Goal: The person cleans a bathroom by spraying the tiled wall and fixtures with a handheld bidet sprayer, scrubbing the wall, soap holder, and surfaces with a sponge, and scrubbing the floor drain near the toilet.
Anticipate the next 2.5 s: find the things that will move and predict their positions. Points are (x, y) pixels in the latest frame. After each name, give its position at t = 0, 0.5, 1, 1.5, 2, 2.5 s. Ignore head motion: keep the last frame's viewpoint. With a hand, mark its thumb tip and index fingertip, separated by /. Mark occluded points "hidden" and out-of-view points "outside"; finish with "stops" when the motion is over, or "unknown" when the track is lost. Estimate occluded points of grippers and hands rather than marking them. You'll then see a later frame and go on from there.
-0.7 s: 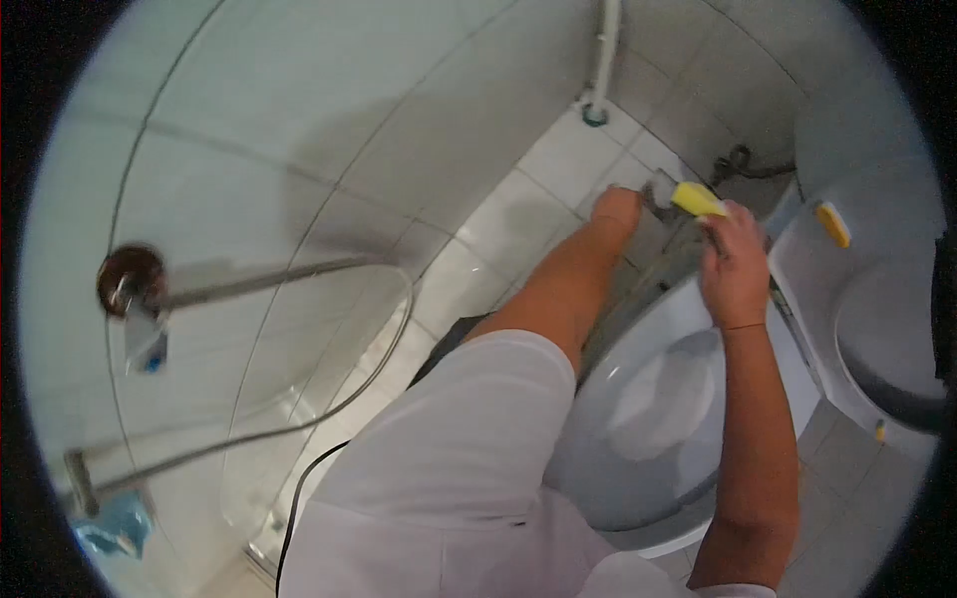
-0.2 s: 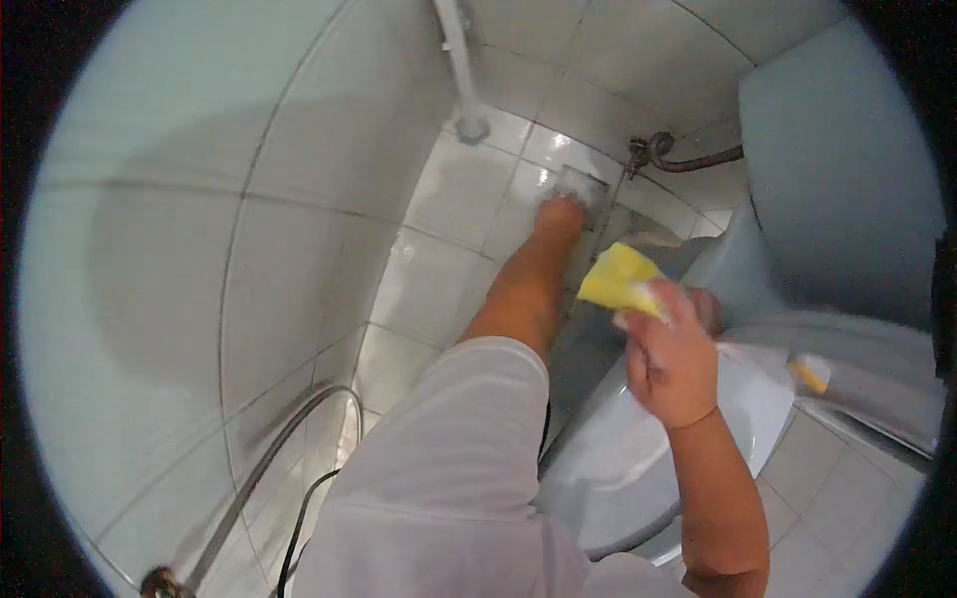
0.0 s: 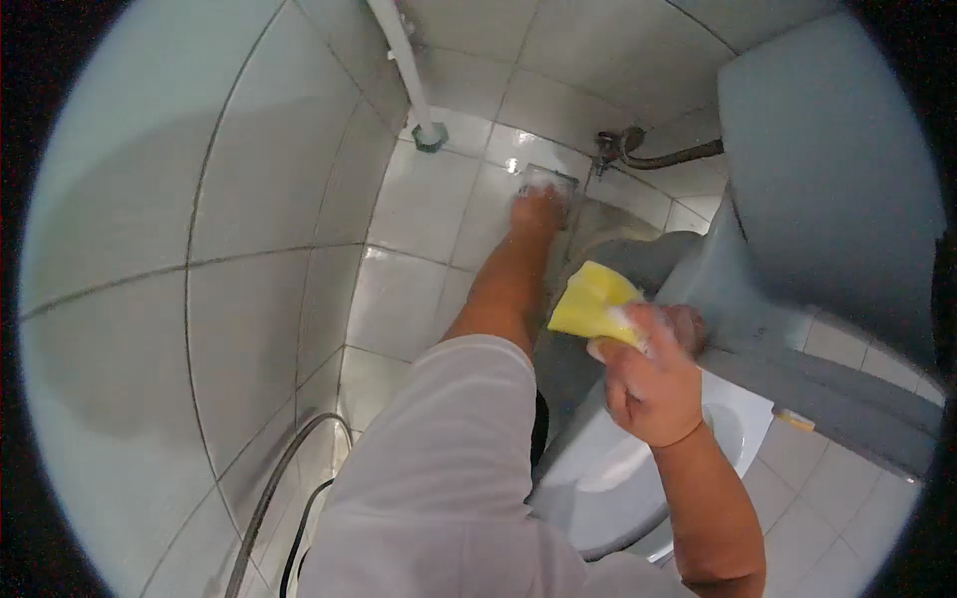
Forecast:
left hand: (561, 214)/(552, 196) (546, 222)/(546, 213) (550, 185)/(547, 182) (547, 221)/(547, 213) (526, 176)/(531, 169) (550, 214)/(551, 208)

